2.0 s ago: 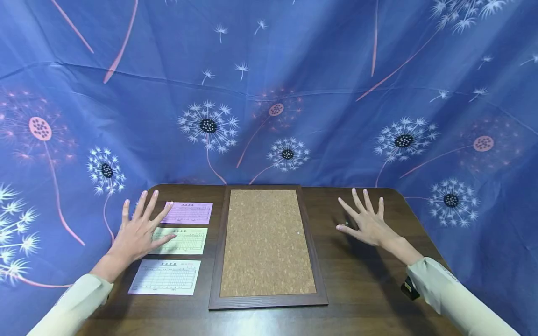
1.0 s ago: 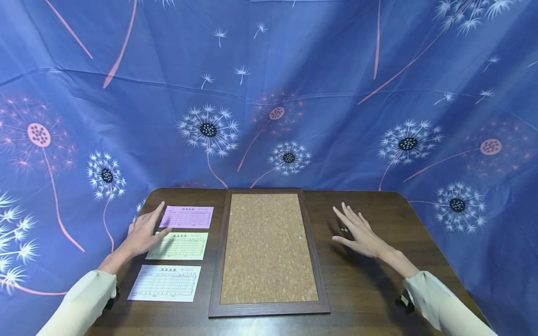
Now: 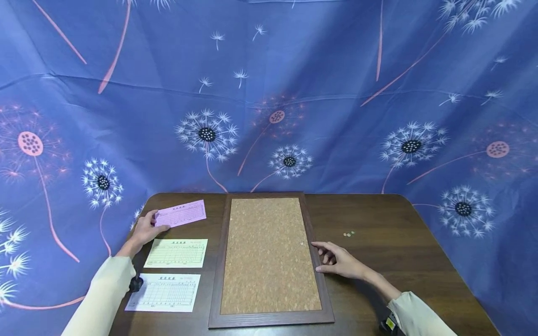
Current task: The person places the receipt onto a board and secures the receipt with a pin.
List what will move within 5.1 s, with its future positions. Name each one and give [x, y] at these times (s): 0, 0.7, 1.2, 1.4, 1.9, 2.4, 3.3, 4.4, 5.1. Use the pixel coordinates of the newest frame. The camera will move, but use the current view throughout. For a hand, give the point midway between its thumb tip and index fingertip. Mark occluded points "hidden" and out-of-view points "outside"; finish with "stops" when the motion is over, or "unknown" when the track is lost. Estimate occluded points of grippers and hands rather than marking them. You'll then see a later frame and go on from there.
pink receipt: [180, 214] [182, 215] [180, 216] [178, 215] [181, 219] [188, 213] [222, 212] [252, 221] [259, 230]
left hand: [164, 220] [164, 219] [165, 221] [163, 222] [161, 222] [167, 217] [201, 211] [232, 221] [239, 228]
right hand: [321, 258] [319, 257] [319, 257] [319, 258] [319, 258] [319, 256] [307, 243] [281, 233] [284, 234]

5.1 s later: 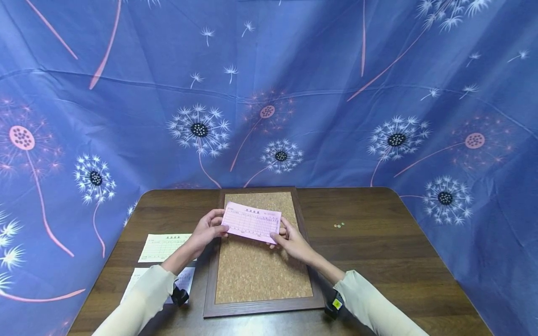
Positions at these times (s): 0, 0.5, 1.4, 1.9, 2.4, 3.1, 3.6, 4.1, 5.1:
pink receipt: [251, 223] [256, 222] [256, 221] [257, 209] stops
left hand: [232, 222] [236, 225] [237, 223] [239, 212] [240, 206] stops
right hand: [276, 226] [282, 225] [285, 222] [284, 208] [283, 203] [284, 204] [285, 206] [286, 216] [338, 222]

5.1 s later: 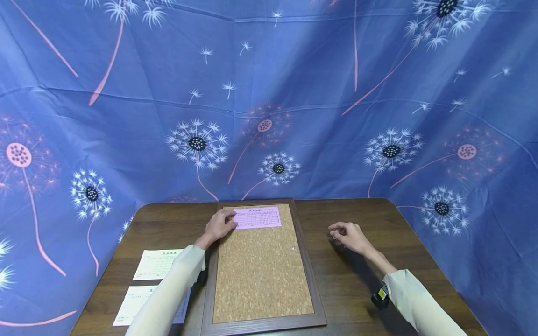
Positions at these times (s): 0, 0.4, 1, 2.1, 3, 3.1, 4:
right hand: [337, 233] [346, 238] [347, 240] [344, 242] [311, 241] [305, 244] [283, 259]

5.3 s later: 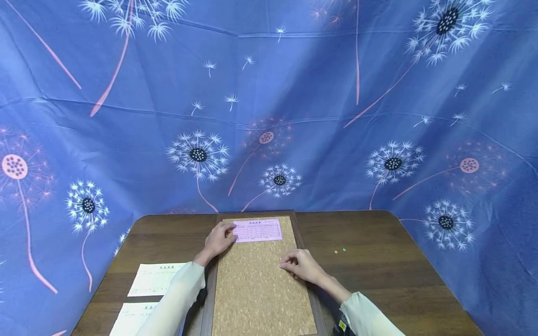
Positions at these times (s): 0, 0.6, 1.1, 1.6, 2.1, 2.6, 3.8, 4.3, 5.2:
right hand: [286, 269] [286, 266] [284, 267] [284, 266] [280, 267] [282, 267] [276, 233] [267, 222] [261, 219]

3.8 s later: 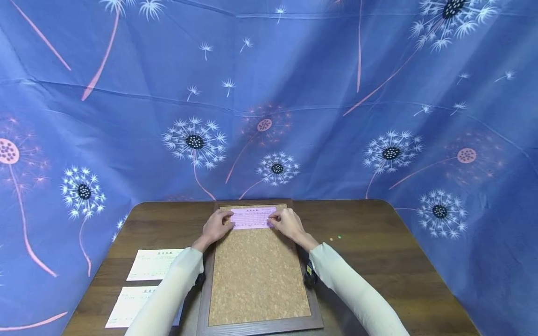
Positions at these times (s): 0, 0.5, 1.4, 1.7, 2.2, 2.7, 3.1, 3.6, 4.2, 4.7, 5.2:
right hand: [273, 222] [264, 210] stops

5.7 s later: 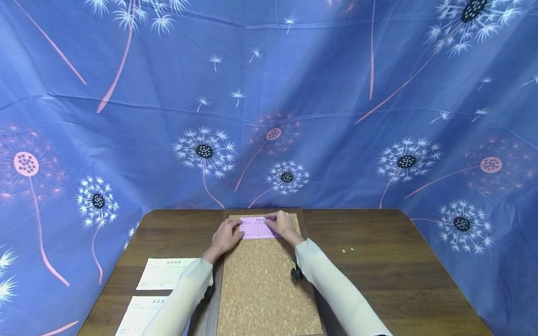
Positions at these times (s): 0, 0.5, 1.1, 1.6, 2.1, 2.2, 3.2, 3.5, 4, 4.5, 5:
pale yellow-green receipt: [168, 273] [168, 273] [168, 273] [168, 273] [168, 273] [168, 273] [172, 271] [171, 273] [170, 273] [168, 273] [177, 255]
left hand: [246, 230] [247, 229] [237, 244] [201, 257] [165, 266] [163, 267] [149, 270] [150, 272] [147, 280] [145, 269] [153, 258]
right hand: [269, 221] [274, 229] [288, 244] [305, 255] [317, 265] [317, 265] [316, 270] [316, 269] [314, 268] [319, 271] [314, 271]

